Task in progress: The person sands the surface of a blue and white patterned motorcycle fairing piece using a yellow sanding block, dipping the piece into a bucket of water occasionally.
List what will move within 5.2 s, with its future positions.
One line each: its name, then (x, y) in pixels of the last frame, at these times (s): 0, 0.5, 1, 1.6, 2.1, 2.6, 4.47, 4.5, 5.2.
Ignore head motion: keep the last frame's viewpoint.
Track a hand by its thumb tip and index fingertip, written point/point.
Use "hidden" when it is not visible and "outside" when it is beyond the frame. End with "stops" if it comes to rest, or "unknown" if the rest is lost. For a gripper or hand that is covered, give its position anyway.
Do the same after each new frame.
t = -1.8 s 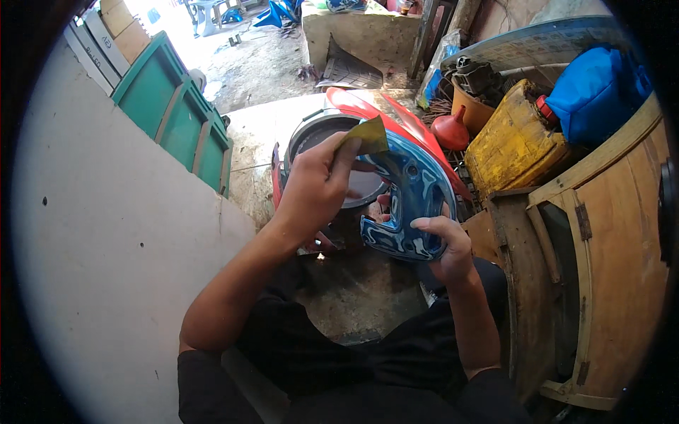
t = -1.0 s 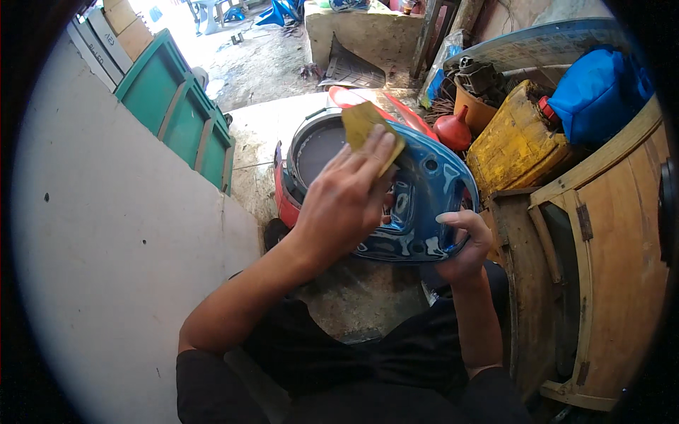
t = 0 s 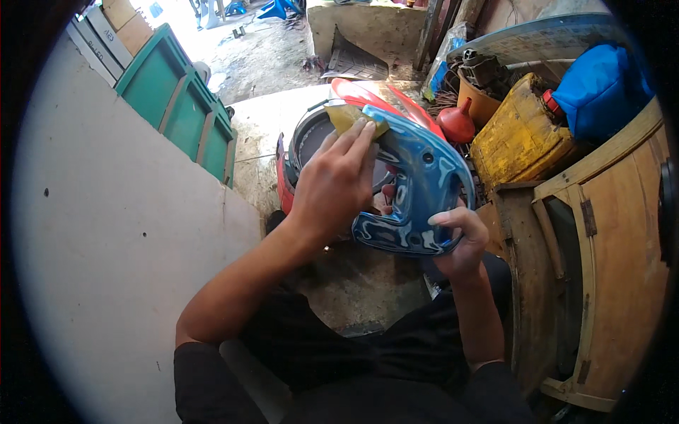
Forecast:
blue and white patterned fairing piece: (424, 188) (437, 183) (433, 182) (426, 183) (426, 183) (435, 178) (362, 195) (369, 190) (376, 185)
yellow sandpaper pad: (356, 121) (411, 166) (359, 120) (356, 120) (348, 117) (395, 136) (325, 138) (334, 136) (335, 131)
left hand: (381, 165)/(390, 130) (397, 185)/(413, 152) (372, 154)/(372, 121) (375, 150)/(369, 120) (379, 160)/(380, 121) (385, 153)/(391, 124) (329, 130)/(358, 146) (329, 129)/(358, 145) (325, 126)/(350, 135)
right hand: (444, 221)/(422, 197) (451, 216)/(426, 174) (457, 227)/(434, 165) (441, 247)/(440, 194) (449, 232)/(431, 184) (446, 225)/(444, 195) (378, 252)/(366, 180) (378, 252)/(366, 181) (381, 250)/(366, 175)

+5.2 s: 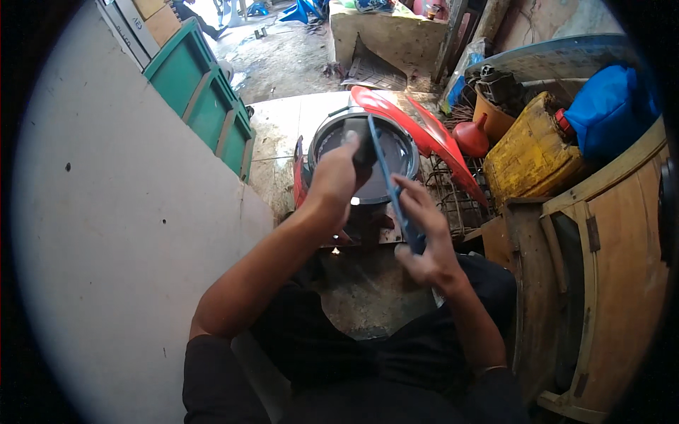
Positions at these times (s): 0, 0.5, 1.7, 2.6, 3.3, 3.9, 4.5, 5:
blue and white patterned fairing piece: (396, 191) (404, 180) (412, 184) (419, 189) (413, 192) (421, 184) (397, 196) (416, 203)
yellow sandpaper pad: (359, 138) (366, 137) (364, 148) (361, 141) (357, 141) (366, 144) (343, 134) (348, 131)
left hand: (349, 132)/(372, 143) (359, 139)/(377, 152) (374, 151)/(389, 178) (367, 141)/(375, 166) (373, 148)/(371, 147) (375, 150)/(383, 175) (354, 137)/(367, 157) (369, 140)/(372, 142)
right hand: (396, 253)/(387, 181) (411, 249)/(395, 183) (412, 260)/(396, 197) (424, 252)/(408, 193) (416, 258)/(403, 196) (422, 256)/(408, 195) (404, 261)/(390, 199) (421, 258)/(405, 209)

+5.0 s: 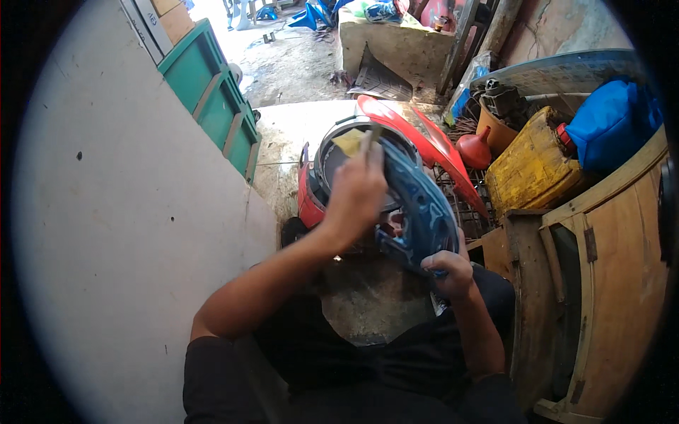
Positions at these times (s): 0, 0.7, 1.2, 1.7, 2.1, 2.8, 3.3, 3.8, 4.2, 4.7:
blue and white patterned fairing piece: (422, 212) (446, 202) (427, 211) (430, 215) (426, 214) (452, 202) (444, 206) (458, 204) (461, 204) (466, 202)
yellow sandpaper pad: (359, 140) (423, 161) (396, 148) (368, 141) (379, 148) (438, 182) (393, 142) (439, 182) (400, 135) (408, 146)
left hand: (379, 150)/(381, 152) (421, 194)/(414, 152) (409, 193)/(413, 149) (389, 165)/(386, 136) (398, 178)/(395, 140) (428, 207)/(437, 183) (396, 172)/(406, 150) (434, 214)/(454, 185) (393, 165)/(408, 141) (403, 170)/(418, 143)
right hand: (426, 265)/(411, 218) (427, 253)/(442, 259) (428, 254)/(408, 225) (423, 258)/(415, 232) (424, 253)/(419, 241) (462, 246)/(450, 227) (476, 207)/(442, 180) (491, 204)/(457, 182) (500, 204)/(449, 171) (505, 203)/(454, 171)

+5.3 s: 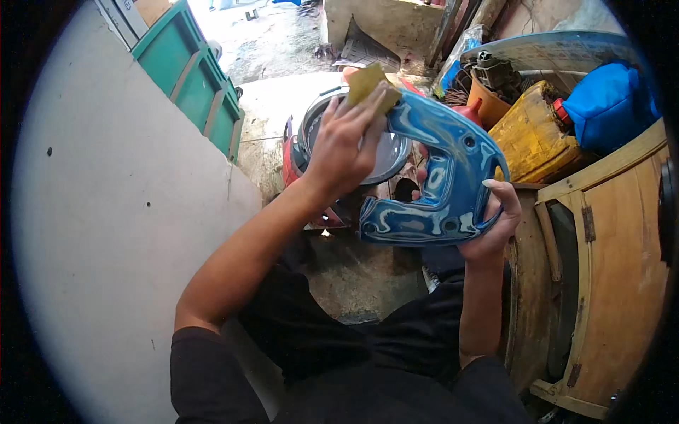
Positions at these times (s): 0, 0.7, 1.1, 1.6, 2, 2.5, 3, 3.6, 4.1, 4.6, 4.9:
blue and white patterned fairing piece: (454, 174) (460, 177) (460, 189) (458, 186) (458, 185) (461, 182) (457, 184) (454, 184) (453, 181) (453, 183) (446, 191)
yellow sandpaper pad: (371, 89) (405, 110) (399, 106) (407, 127) (409, 112) (401, 117) (380, 83) (415, 122) (386, 98) (371, 80) (396, 110)
left hand: (381, 124)/(389, 94) (398, 145)/(418, 119) (395, 156)/(423, 127) (389, 151)/(418, 124) (395, 151)/(419, 120) (389, 143)/(412, 115) (385, 134)/(405, 105) (396, 148)/(420, 124) (382, 129)/(400, 98) (376, 124)/(387, 90) (393, 147)/(413, 121)
right hand: (499, 181)/(446, 142) (501, 183)/(449, 141) (505, 187)/(447, 150) (503, 184)/(447, 145) (503, 186)/(448, 148) (506, 183)/(451, 146) (504, 184)/(443, 149) (501, 184)/(444, 146) (500, 184)/(445, 143) (500, 186)/(444, 146) (491, 194)/(438, 155)

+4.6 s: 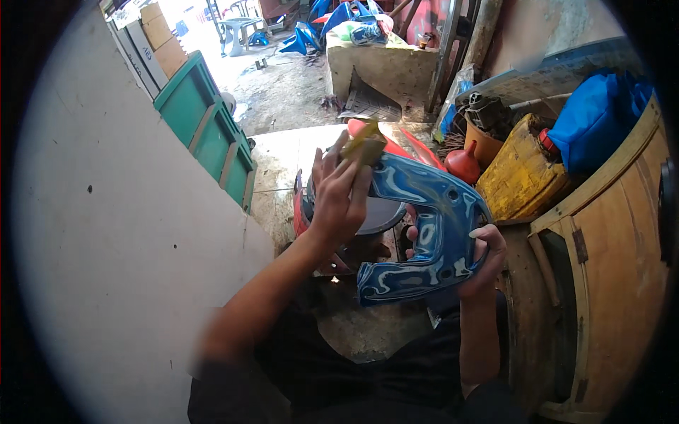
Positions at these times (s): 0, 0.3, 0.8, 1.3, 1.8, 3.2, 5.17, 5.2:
blue and white patterned fairing piece: (439, 229) (434, 237) (414, 283) (403, 309) (399, 306) (420, 259) (388, 258) (386, 259)
yellow sandpaper pad: (365, 143) (387, 169) (391, 219) (377, 283) (385, 284) (412, 212) (360, 213) (344, 213)
left hand: (371, 182)/(379, 151) (386, 202)/(402, 178) (387, 246)/(400, 221) (377, 311)/(381, 283) (380, 304)/(382, 275) (405, 243)/(418, 209) (365, 240)/(362, 216) (356, 232)/(351, 211)
right hand: (481, 228)/(431, 197) (474, 235)/(427, 205) (448, 293)/(413, 256) (426, 317)/(409, 303) (413, 317)/(401, 309) (458, 256)/(423, 243) (396, 294)/(381, 262) (394, 295)/(378, 262)

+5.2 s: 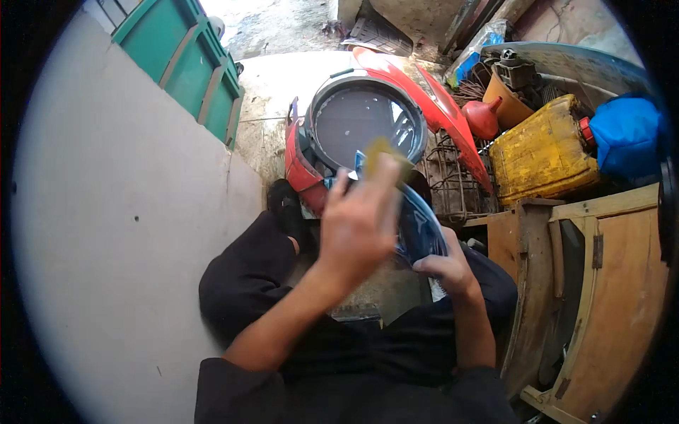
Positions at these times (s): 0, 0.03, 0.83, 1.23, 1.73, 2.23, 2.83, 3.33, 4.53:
blue and white patterned fairing piece: (412, 220) (409, 221) (427, 210) (418, 218) (426, 212) (415, 220) (431, 207) (443, 201) (458, 197)
yellow sandpaper pad: (386, 162) (363, 159) (421, 205) (380, 170) (411, 192) (379, 167) (447, 138) (427, 127) (461, 172)
left hand: (390, 197)/(387, 165) (378, 185)/(372, 156) (415, 236)/(425, 199) (394, 210)/(391, 171) (411, 236)/(416, 197) (390, 201)/(387, 163) (433, 170)/(457, 139) (426, 164)/(441, 131) (452, 206)/(469, 166)
right hand: (419, 267)/(400, 223) (417, 269)/(397, 222) (452, 217)/(426, 202) (450, 220)/(429, 204) (451, 222)/(433, 207) (437, 234)/(425, 222) (471, 209)/(454, 190) (479, 209)/(462, 190) (478, 223)/(465, 203)

